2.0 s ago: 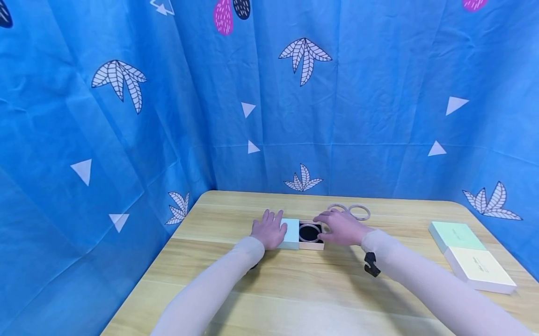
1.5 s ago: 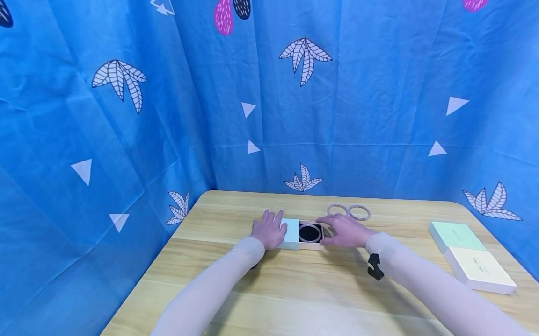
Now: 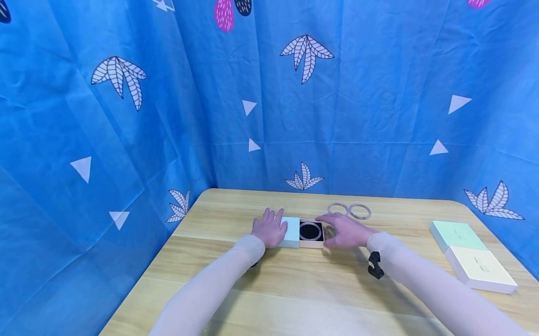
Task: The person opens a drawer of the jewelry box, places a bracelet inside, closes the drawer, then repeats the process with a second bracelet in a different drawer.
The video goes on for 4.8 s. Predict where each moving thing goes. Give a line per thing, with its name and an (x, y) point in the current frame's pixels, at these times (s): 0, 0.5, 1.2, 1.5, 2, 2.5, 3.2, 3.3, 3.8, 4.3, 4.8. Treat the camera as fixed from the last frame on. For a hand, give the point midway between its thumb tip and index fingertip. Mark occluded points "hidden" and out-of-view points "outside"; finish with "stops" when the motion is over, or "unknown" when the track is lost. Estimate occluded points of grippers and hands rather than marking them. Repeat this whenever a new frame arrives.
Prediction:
right hand: (316, 233) (316, 233) (312, 233) (309, 233) (306, 233) (302, 232) (298, 232) (298, 232) (297, 231) (294, 231) (292, 231)

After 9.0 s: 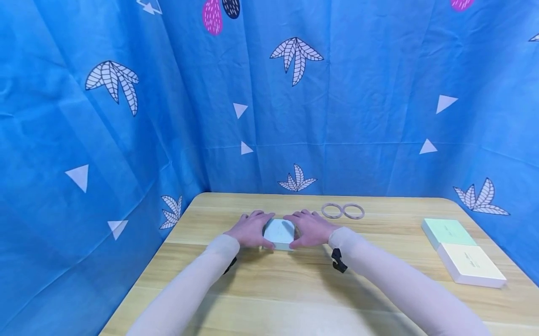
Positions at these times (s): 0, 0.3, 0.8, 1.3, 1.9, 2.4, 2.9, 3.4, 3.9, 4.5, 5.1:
light blue jewelry box: (280, 233) (280, 233) (275, 232) (265, 232) (258, 231) stops
left hand: (273, 230) (272, 231) (268, 229) (259, 229) (252, 229) (247, 229) (249, 228) (255, 218) stops
right hand: (282, 234) (282, 234) (277, 233) (267, 232) (261, 231) (256, 231) (256, 231) (258, 230) (269, 231) (287, 232) (317, 236)

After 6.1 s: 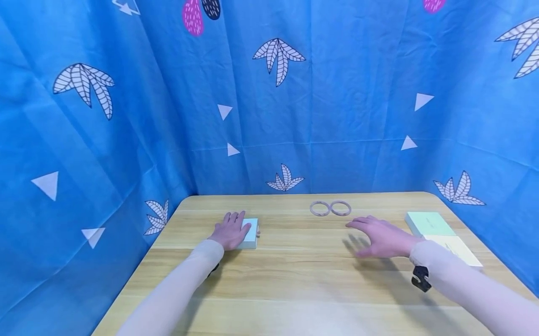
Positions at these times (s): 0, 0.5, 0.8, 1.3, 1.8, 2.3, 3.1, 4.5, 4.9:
right hand: (348, 240) (368, 242) (384, 245) (402, 251) (420, 253) (432, 254) (434, 254) (430, 253) (434, 255)

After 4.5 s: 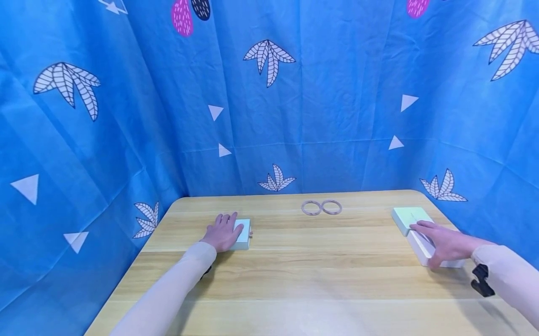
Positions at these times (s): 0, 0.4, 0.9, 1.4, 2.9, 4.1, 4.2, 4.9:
cream jewelry box: (434, 248) (432, 248) (433, 248) (434, 249) (406, 241) (368, 229) (367, 229) (346, 226)
right hand: (417, 248) (421, 250) (421, 249) (421, 251) (394, 241) (355, 229) (353, 228) (335, 226)

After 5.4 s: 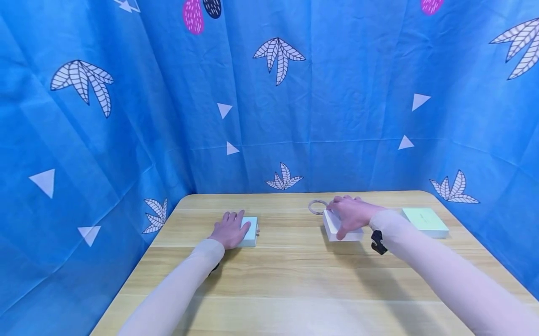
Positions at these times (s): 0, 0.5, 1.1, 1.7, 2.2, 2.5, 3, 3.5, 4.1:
cream jewelry box: (343, 225) (329, 225) (316, 227) (305, 228) (300, 229) stops
left hand: (243, 217) (243, 217) (243, 217) (243, 216) (243, 216) (243, 217) (243, 216) (243, 218) (257, 208)
right hand: (328, 225) (316, 226) (303, 228) (292, 228) (286, 229) (284, 230) (283, 230) (288, 226) (303, 227)

